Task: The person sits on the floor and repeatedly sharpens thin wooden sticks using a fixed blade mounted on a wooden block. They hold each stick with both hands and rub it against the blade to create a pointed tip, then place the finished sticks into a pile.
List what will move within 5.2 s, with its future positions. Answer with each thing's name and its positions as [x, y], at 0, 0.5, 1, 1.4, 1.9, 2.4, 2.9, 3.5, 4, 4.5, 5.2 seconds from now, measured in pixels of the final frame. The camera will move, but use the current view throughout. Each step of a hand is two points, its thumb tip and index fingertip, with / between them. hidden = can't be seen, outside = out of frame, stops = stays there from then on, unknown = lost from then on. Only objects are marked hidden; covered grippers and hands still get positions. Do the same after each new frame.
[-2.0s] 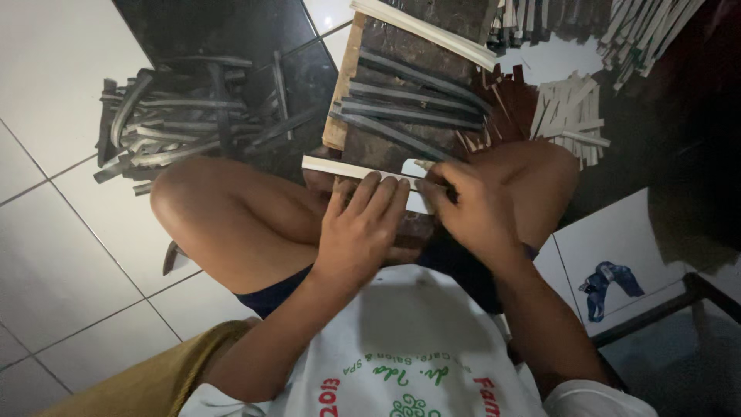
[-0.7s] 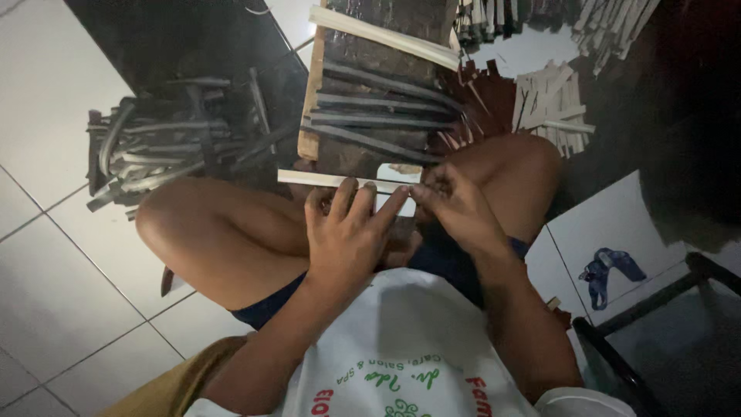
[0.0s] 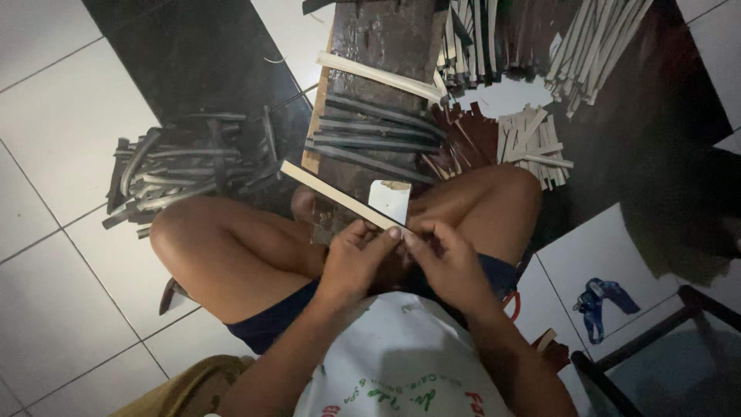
cream strip with black backing: [347, 202] [366, 231] [413, 182] [491, 3] hidden hidden hidden hidden hidden hidden hidden
cream strip: [380, 78] [380, 78] [380, 78] [380, 78] [353, 63] [453, 92] [484, 94] [449, 89] [462, 85] [446, 129] [437, 192]
dark gray strip: [368, 162] [368, 162] [368, 162] [368, 162] [368, 162] [368, 162] [368, 162] [368, 162] [364, 161] [368, 172] [368, 191]
dark gray strip: [380, 130] [380, 130] [380, 130] [380, 130] [380, 130] [380, 130] [380, 130] [375, 126] [369, 111] stops
dark gray strip: [386, 114] [386, 114] [386, 114] [386, 114] [386, 114] [386, 114] [383, 111] [370, 84] stops
left hand: [394, 232]/[397, 230] [340, 201]/[338, 205] [298, 170]/[314, 151] [298, 179]/[313, 176] [307, 173]/[308, 163] [319, 181]/[319, 159] [343, 192]/[345, 172] [334, 187]/[335, 169] [373, 201]/[372, 170] [375, 209]/[370, 177] [308, 173]/[303, 160]
right hand: [410, 239]/[407, 233] [418, 281]/[417, 285] [464, 232]/[456, 231] [503, 66]/[521, 53] [401, 87]/[406, 75] [463, 136]/[468, 127] [451, 128]/[454, 124] [441, 116]/[451, 105] [437, 122]/[443, 119] [438, 163]/[441, 158] [448, 216]/[459, 191]

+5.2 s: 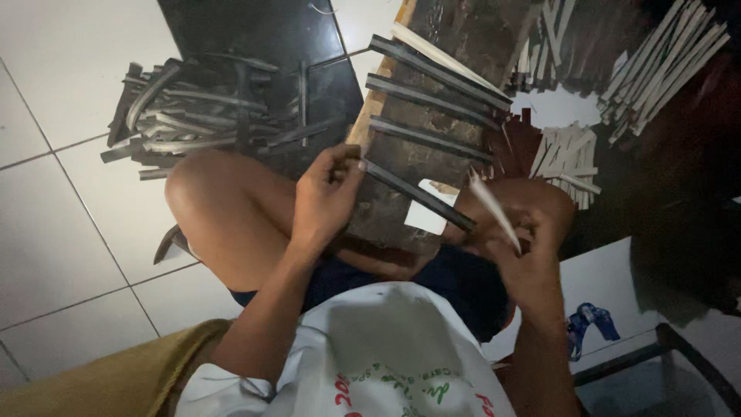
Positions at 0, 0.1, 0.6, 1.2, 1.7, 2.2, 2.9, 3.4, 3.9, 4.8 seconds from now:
cream strip: [496, 213] [519, 216] [448, 178] [393, 182] [392, 184] [394, 188] [399, 188] [385, 177] [392, 183] [395, 184]
dark gray strip: [418, 195] [419, 197] [406, 189] [393, 188] [394, 189] [395, 195] hidden hidden hidden hidden
left hand: [361, 165]/[356, 149] [363, 168]/[358, 154] [359, 171]/[360, 161] [353, 171]/[356, 160] [363, 171]/[356, 161] [362, 174]/[355, 157] [367, 202]/[373, 173] [383, 228]/[381, 180] [381, 209]/[389, 181] [391, 213]/[401, 185]
right hand: [496, 237]/[512, 211] [503, 228]/[505, 212] [456, 190]/[450, 175] [405, 189]/[406, 183] [401, 191]/[404, 184] [405, 196]/[410, 183] [414, 197]/[425, 193] [401, 188]/[410, 177] [432, 198]/[441, 193] [435, 198]/[442, 194]

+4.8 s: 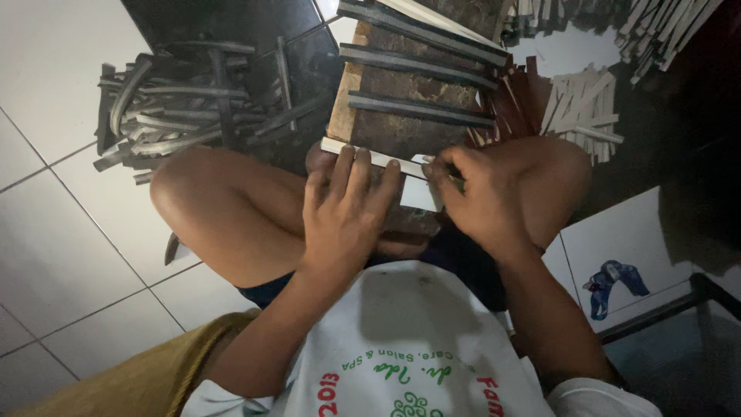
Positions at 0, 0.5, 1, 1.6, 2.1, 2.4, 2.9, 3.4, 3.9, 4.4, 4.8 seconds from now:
cream strip: [384, 161] [386, 163] [388, 163] [399, 165] [392, 162] [413, 163] [417, 200] [473, 164] hidden hidden hidden
cream strip: [440, 21] [440, 21] [440, 21] [440, 21] [440, 21] [440, 21] [440, 21] [440, 21] [440, 21] [443, 30] [456, 28]
left hand: [384, 192]/[391, 161] [410, 207]/[419, 166] [421, 212]/[434, 173] [437, 219]/[455, 178] [444, 216]/[460, 180] [460, 236]/[456, 217] [435, 224]/[435, 218] [428, 136]/[437, 117] outside outside outside
right hand: [431, 170]/[439, 164] [454, 180]/[459, 168] [461, 181]/[461, 172] [466, 181]/[458, 178] [458, 179]/[455, 178] [483, 209]/[476, 203] [474, 255]/[472, 254] [541, 221]/[536, 215] [557, 27]/[579, 9] [503, 23]/[511, 4] [489, 37]/[495, 20]

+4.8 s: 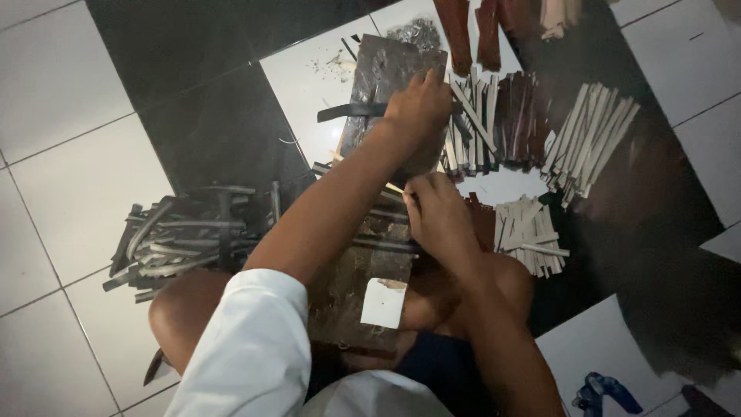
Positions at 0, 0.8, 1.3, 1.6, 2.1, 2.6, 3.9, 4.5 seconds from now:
cream strip: [391, 186] [542, 300] [465, 300] [366, 287] [368, 294] [366, 295] [355, 293] [351, 294]
black strip: [382, 110] [456, 306] [361, 296] [353, 296] [365, 292] [360, 285] [358, 297] [357, 298]
left hand: [445, 107]/[440, 95] [355, 286]/[365, 253] [342, 295]/[331, 266] [327, 292]/[304, 265] [321, 291]/[313, 271] [325, 292]/[314, 273] [338, 332]/[338, 299] [366, 350]/[356, 300]
right hand: [409, 197]/[411, 187] [530, 330]/[529, 316] [466, 327]/[469, 308] [385, 303]/[381, 288] [381, 300]/[381, 290] [375, 298]/[375, 291] [375, 296]/[386, 290] [406, 301]/[415, 295]

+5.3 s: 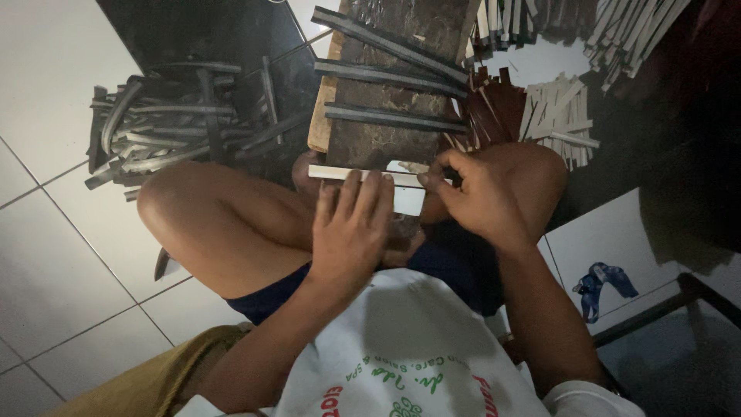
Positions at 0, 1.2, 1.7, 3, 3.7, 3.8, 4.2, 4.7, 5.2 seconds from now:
cream strip: [370, 176] [367, 179] [367, 179] [355, 182] [388, 230] [387, 228] [380, 237] [437, 224] [385, 194]
black strip: [391, 185] hidden hidden [389, 182] [423, 228] [421, 227] [412, 215] [400, 200] [388, 187]
red-handled scissors: hidden hidden hidden [515, 270] [447, 260] [443, 256] [495, 266] [540, 266] [526, 285]
left hand: [386, 218]/[389, 177] [407, 220]/[415, 180] [431, 230]/[429, 182] [405, 185]/[419, 164] [436, 231]/[430, 219] [433, 230]/[426, 222] [420, 192]/[418, 174] [432, 185]/[430, 177] [364, 150]/[364, 147]
right hand: [424, 178]/[434, 175] [437, 182]/[437, 175] [437, 182]/[435, 180] [500, 270]/[500, 280] [427, 272]/[431, 252] [426, 270]/[431, 247] [492, 246]/[505, 258] [524, 263]/[533, 258] [418, 243]/[417, 243]

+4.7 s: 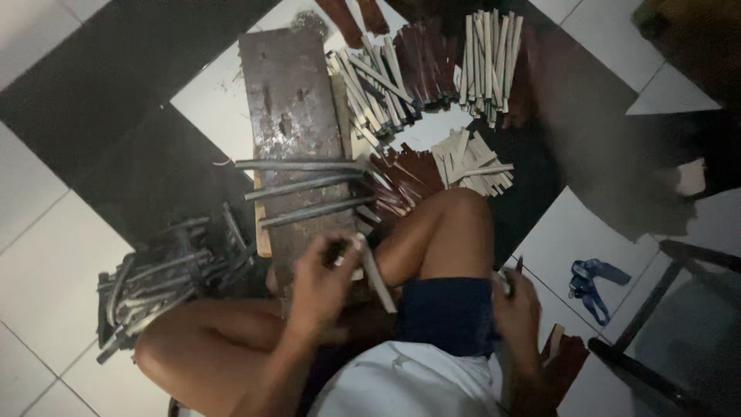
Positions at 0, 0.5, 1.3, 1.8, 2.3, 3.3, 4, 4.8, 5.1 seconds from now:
cream strip: [376, 276] [325, 268] [366, 70] hidden hidden hidden hidden hidden hidden
dark gray strip: [315, 211] [315, 211] [315, 211] [315, 211] [315, 211] [310, 201] [329, 227] [297, 200] [306, 199]
dark gray strip: [303, 185] [303, 185] [303, 185] [303, 185] [303, 185] [303, 172] [330, 204] [315, 201] [318, 194]
dark gray strip: [299, 166] [299, 166] [299, 166] [299, 166] [299, 166] [297, 155] [332, 196] [337, 205] [326, 189]
red-handled scissors: [514, 284] [507, 305] stops
thin cream strip: hidden hidden hidden [365, 72] [389, 41] hidden hidden hidden hidden
left hand: [358, 247]/[356, 241] [290, 240]/[292, 237] [345, 201]/[327, 173] [341, 200]/[328, 173] [339, 198]/[326, 174] [320, 194]/[305, 172] [315, 204]/[303, 188] [315, 208]/[286, 180] [329, 218]/[311, 190]
right hand: [494, 286]/[503, 279] [372, 299]/[374, 300] [377, 96]/[388, 97] [370, 101]/[379, 98] [411, 64]/[413, 61] [348, 168]/[348, 155] [359, 231]/[364, 231] [339, 250]/[335, 238] [354, 259]/[360, 251]

